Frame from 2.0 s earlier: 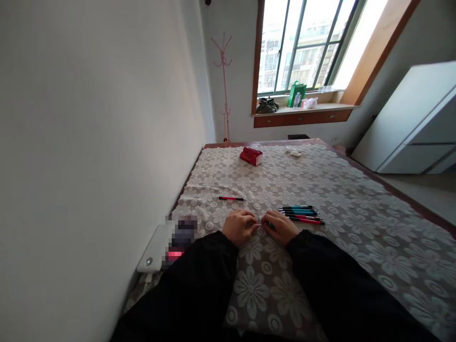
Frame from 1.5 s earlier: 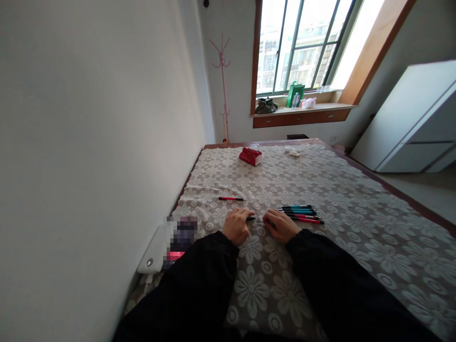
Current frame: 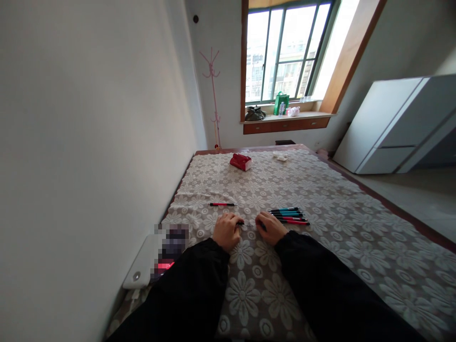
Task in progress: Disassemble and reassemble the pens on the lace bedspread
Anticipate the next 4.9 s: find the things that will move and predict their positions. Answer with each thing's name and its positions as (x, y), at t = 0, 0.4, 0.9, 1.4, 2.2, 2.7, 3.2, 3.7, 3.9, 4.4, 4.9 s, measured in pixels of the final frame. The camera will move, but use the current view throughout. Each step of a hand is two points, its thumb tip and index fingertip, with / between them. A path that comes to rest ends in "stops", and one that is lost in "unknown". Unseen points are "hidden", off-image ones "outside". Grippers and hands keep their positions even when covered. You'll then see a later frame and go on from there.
left hand: (238, 227)/(244, 222) (249, 233)/(249, 229) (245, 227)/(246, 227) (245, 226)/(247, 225) (246, 228)/(249, 227) (236, 229)/(246, 219) (243, 228)/(245, 227) (243, 227)/(245, 227) (243, 226)/(245, 227) (248, 226)/(250, 225) (236, 224)/(242, 219)

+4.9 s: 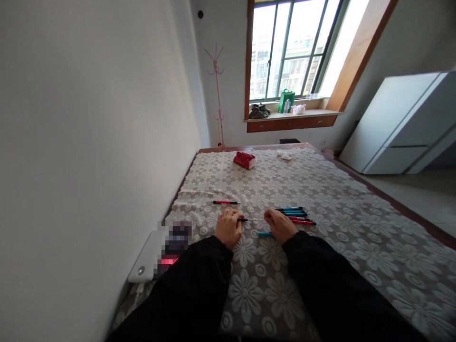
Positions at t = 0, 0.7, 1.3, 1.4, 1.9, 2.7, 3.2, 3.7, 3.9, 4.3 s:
blue pen: (264, 233) (264, 233) (264, 233) (264, 233) (264, 233) (267, 234) (265, 220) (260, 226) stops
black pen grip section: (242, 219) (244, 220) (251, 223) (251, 224) (252, 226) (243, 217) (246, 220) (252, 226) hidden hidden
left hand: (239, 223)/(245, 218) (242, 221)/(247, 219) (249, 226)/(255, 223) (250, 227)/(257, 224) (253, 230)/(258, 226) (241, 221)/(249, 216) (242, 226)/(251, 221) (252, 230)/(259, 224) stops
right hand: (268, 217)/(266, 220) (269, 217)/(267, 219) (261, 220)/(261, 223) (260, 222)/(259, 225) (259, 224)/(256, 222) (261, 235)/(261, 232) (264, 220)/(261, 219) (261, 228)/(258, 226) stops

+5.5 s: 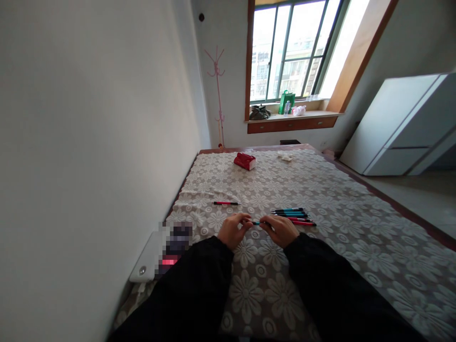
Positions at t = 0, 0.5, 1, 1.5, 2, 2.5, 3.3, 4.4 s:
blue pen: (258, 223) (262, 222) (272, 223) (265, 234) (263, 236) stops
left hand: (251, 223)/(253, 220) (248, 220)/(248, 217) (233, 206)/(253, 211) (235, 207)/(258, 217) stops
right hand: (261, 224)/(261, 225) (262, 226)/(259, 218) (266, 224)/(262, 223) (258, 236)/(256, 234) stops

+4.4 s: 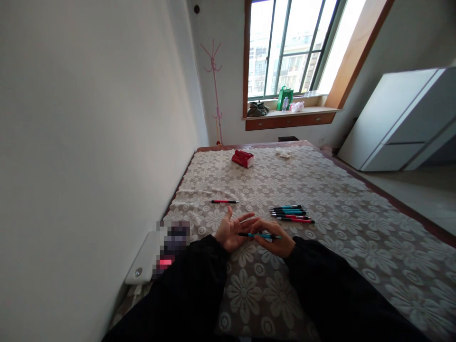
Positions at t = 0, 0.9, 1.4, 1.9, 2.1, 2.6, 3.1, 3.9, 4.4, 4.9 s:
blue pen: (259, 236) (261, 233) (260, 235) (260, 235) (259, 234) (260, 229) (264, 214) (264, 222) (291, 222) (297, 223)
left hand: (231, 206)/(254, 214) (231, 206)/(254, 214) (231, 206)/(254, 215) (231, 206)/(254, 214) (232, 206)/(254, 215) (232, 206)/(251, 213) (249, 218)/(247, 218) (253, 223)/(251, 221) (246, 221)/(248, 220) (224, 213)/(223, 200)
right hand: (254, 237)/(253, 235) (256, 235)/(255, 235) (254, 237)/(253, 235) (255, 237)/(253, 235) (253, 237)/(253, 236) (253, 232)/(254, 229) (282, 205)/(259, 215) (279, 220)/(276, 219) (308, 220)/(305, 220) (299, 220)/(296, 215)

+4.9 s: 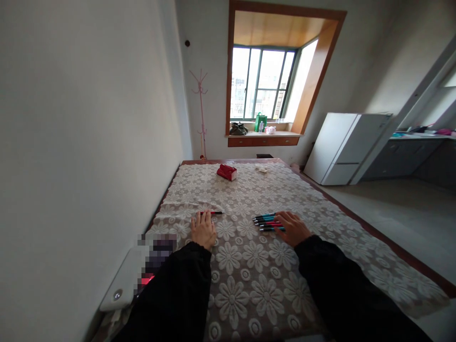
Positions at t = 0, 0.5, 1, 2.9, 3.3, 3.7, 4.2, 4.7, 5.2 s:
red pen: (211, 213) (226, 220) (247, 225) (237, 226) (236, 229) (239, 228) (235, 226) (237, 228) (235, 233)
white tissue: hidden hidden hidden outside (306, 231) (311, 231) stops
left hand: (212, 223)/(211, 211) (223, 224)/(224, 220) (235, 232)/(235, 227) (227, 229)/(228, 228) (228, 230)/(228, 230) (231, 230)/(231, 229) (232, 230)/(231, 226) (230, 230)/(228, 227) (231, 232)/(230, 238)
right hand: (277, 226)/(275, 222) (232, 237)/(226, 219) (241, 221)/(241, 224) outside (307, 220)/(308, 218) (287, 223)/(284, 220) (234, 230)/(234, 228) (239, 230)/(240, 234) (236, 237)/(238, 237)

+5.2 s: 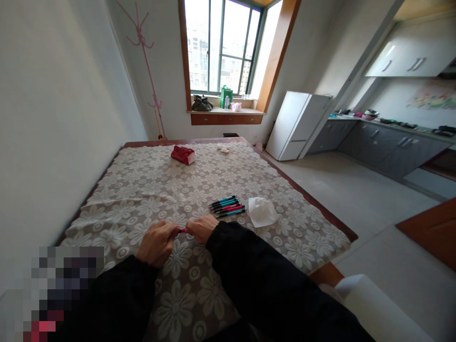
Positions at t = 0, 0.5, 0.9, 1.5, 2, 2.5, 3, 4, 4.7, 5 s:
red pen: (183, 230) (183, 224) (183, 227) (184, 226) (191, 219) (196, 214) (199, 212) (197, 221) stops
left hand: (178, 229)/(178, 235) (176, 225)/(177, 227) (180, 227)/(179, 227) (176, 225)/(177, 239) (176, 227)/(182, 222) (173, 224)/(178, 221) (168, 226)/(181, 218) (173, 226)/(177, 226) stops
right hand: (186, 233)/(190, 232) (185, 228)/(186, 226) (186, 226)/(186, 226) (187, 224)/(186, 225) (190, 220)/(190, 221) (196, 215)/(195, 216) (197, 214)/(196, 215) (193, 220)/(192, 221) (196, 219)/(195, 220) (196, 218)/(196, 219)

